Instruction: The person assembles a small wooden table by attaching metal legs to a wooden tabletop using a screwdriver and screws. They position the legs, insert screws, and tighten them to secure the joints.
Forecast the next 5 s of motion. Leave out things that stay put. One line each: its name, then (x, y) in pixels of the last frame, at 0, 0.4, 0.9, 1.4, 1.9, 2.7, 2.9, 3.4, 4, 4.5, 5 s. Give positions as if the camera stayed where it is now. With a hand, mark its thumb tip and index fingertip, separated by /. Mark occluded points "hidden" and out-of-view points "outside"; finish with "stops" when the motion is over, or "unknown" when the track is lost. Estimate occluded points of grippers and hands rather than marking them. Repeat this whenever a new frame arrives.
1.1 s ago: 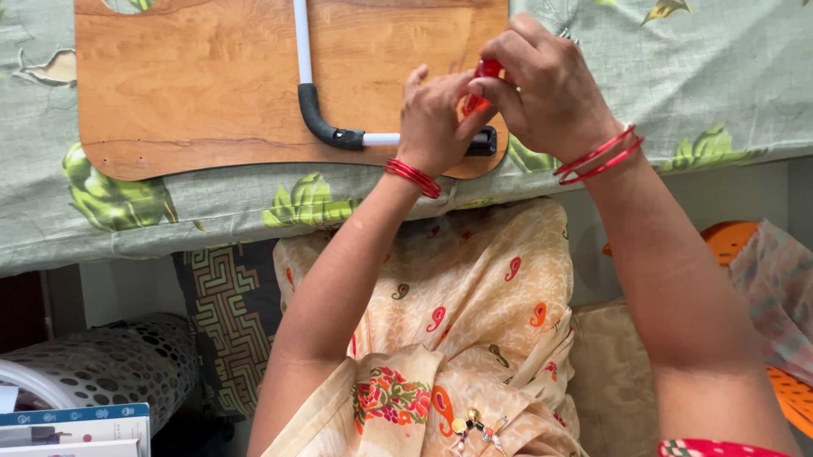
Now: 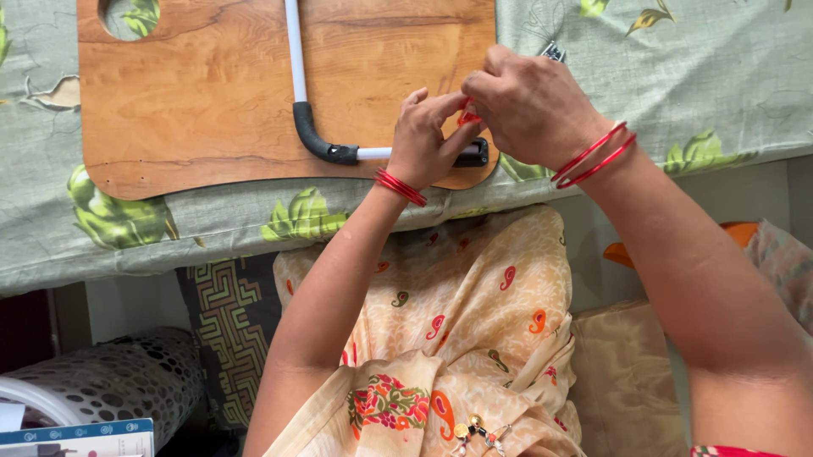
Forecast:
red-handled screwdriver: (470, 114) (472, 122) (471, 118) (472, 116) (467, 108) (488, 109) (479, 109) (502, 99) (497, 103) (486, 99) (491, 104)
left hand: (480, 124)/(477, 99) (474, 135)/(476, 122) (483, 131)/(483, 104) (485, 125)/(477, 111) (474, 120)/(470, 95) (467, 156)/(460, 117) (449, 165)/(444, 130) (446, 176)/(439, 160) stops
right hand: (471, 107)/(482, 100) (453, 129)/(461, 104) (478, 113)/(486, 101) (476, 124)/(462, 91) (462, 86)/(470, 69) (464, 118)/(472, 67) (472, 123)/(472, 76) (508, 103)/(517, 60) (506, 109)/(512, 66) (492, 109)/(492, 72) (498, 107)/(505, 72)

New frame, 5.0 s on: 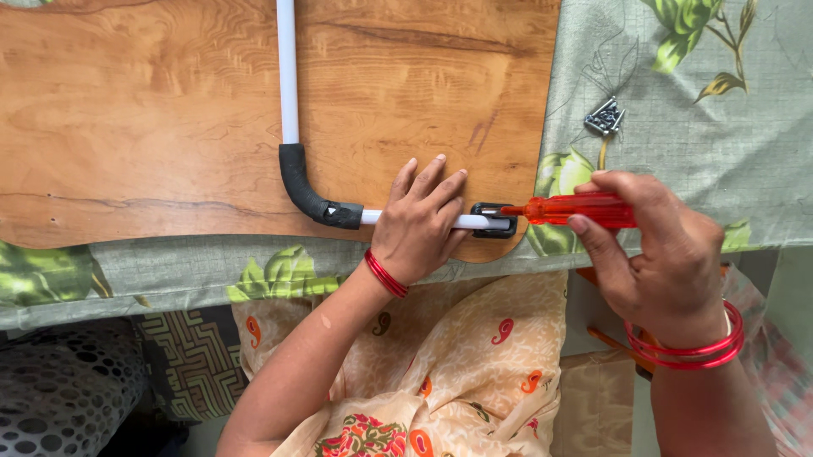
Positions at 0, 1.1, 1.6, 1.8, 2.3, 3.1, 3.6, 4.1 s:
red-handled screwdriver: (565, 211) (535, 184) (504, 199) (504, 191) (509, 180) hidden hidden hidden
left hand: (463, 231)/(456, 205) (517, 190)/(529, 152) (512, 176)/(499, 167) (504, 179)/(503, 165) (513, 159)/(508, 149) (520, 141)/(515, 142) (520, 166)/(512, 161) (526, 140)/(515, 133)
right hand: (573, 214)/(599, 176) (511, 202)/(564, 189) (547, 233)/(531, 224) (541, 221)/(543, 209) (529, 224)/(524, 194) (528, 183)/(548, 179) (534, 221)/(535, 208) (523, 185)/(537, 182)

